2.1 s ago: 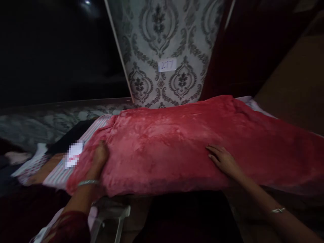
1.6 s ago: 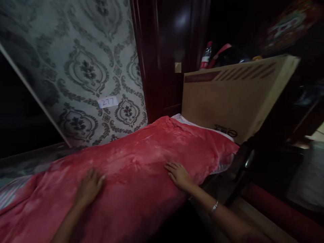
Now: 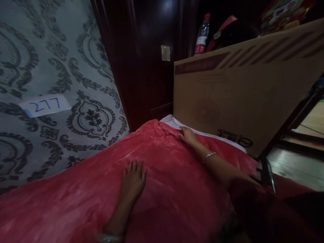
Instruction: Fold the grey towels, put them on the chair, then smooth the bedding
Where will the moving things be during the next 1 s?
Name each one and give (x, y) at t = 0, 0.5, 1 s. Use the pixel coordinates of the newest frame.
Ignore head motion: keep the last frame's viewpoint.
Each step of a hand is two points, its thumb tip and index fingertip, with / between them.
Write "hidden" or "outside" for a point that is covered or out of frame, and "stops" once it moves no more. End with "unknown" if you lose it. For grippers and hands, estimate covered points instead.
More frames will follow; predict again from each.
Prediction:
right hand: (180, 134)/(179, 127) (166, 146)/(164, 146) (167, 130)/(167, 133)

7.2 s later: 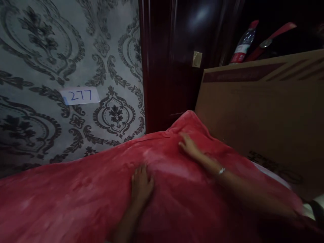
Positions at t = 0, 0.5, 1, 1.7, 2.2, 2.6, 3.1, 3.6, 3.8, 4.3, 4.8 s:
red plush blanket: (147, 189) (150, 186) (149, 184) (146, 184) (144, 184) (147, 180) (149, 180) (149, 180) (148, 180) (148, 182) (149, 183)
left hand: (149, 175)/(146, 163) (150, 174)/(150, 166) (149, 176)/(150, 167) (148, 179)/(149, 169) (150, 174)/(150, 167) (150, 171)/(150, 165) stops
right hand: (181, 141)/(180, 132) (202, 148)/(200, 145) (187, 132)/(185, 126) unknown

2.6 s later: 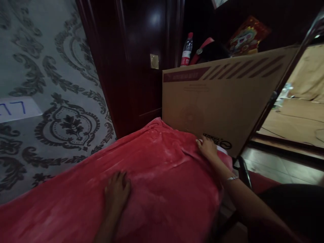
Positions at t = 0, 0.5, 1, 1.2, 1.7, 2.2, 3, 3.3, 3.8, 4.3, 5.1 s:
left hand: (125, 178)/(125, 172) (125, 177)/(125, 172) (125, 176)/(124, 172) (125, 176)/(125, 171) (126, 177)/(125, 171) (126, 177)/(125, 171) (132, 179)/(131, 168) (141, 185)/(144, 173) (140, 186)/(143, 174) stops
right hand: (197, 140)/(201, 137) (210, 139)/(208, 136) (188, 163)/(188, 163) (195, 157)/(199, 151) (210, 146)/(211, 151) (225, 130)/(220, 129) (198, 158)/(197, 152) (184, 162)/(180, 155) (181, 133)/(181, 133) (176, 138)/(177, 139) (176, 134)/(178, 135)

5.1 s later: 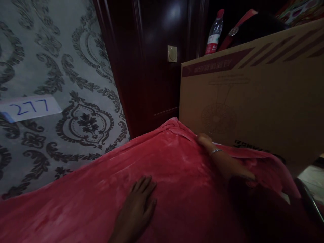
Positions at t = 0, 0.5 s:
right hand: (196, 137)/(198, 138) (189, 138)/(189, 135)

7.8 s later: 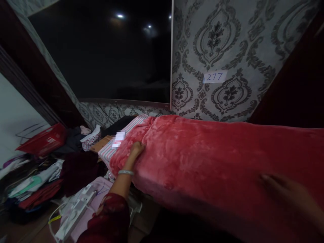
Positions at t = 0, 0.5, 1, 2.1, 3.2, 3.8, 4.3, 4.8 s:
red plush blanket: (223, 165) (226, 167) (239, 174) (223, 167) (227, 169) (233, 172) (237, 179) (217, 169)
left hand: (144, 145)/(143, 147) (145, 138)/(144, 133) (142, 131)/(139, 128) (144, 139)/(143, 136) (140, 143)/(140, 143) (144, 154)/(143, 154) (132, 126)/(132, 124) unknown

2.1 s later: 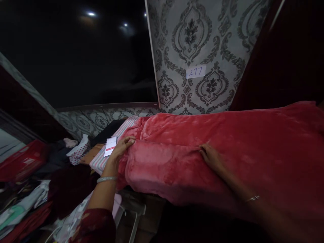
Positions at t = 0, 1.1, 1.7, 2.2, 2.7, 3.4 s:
red plush blanket: (215, 155) (218, 156) (224, 158) (227, 163) (210, 158) (206, 152)
left hand: (137, 142)/(136, 139) (133, 147)/(133, 147) (139, 158)/(139, 158) (123, 132)/(123, 130) unknown
right hand: (200, 149)/(199, 151) (210, 153)/(206, 152) (221, 166)/(213, 164) (215, 137)/(211, 138) (196, 123)/(195, 123) (190, 133)/(189, 132)

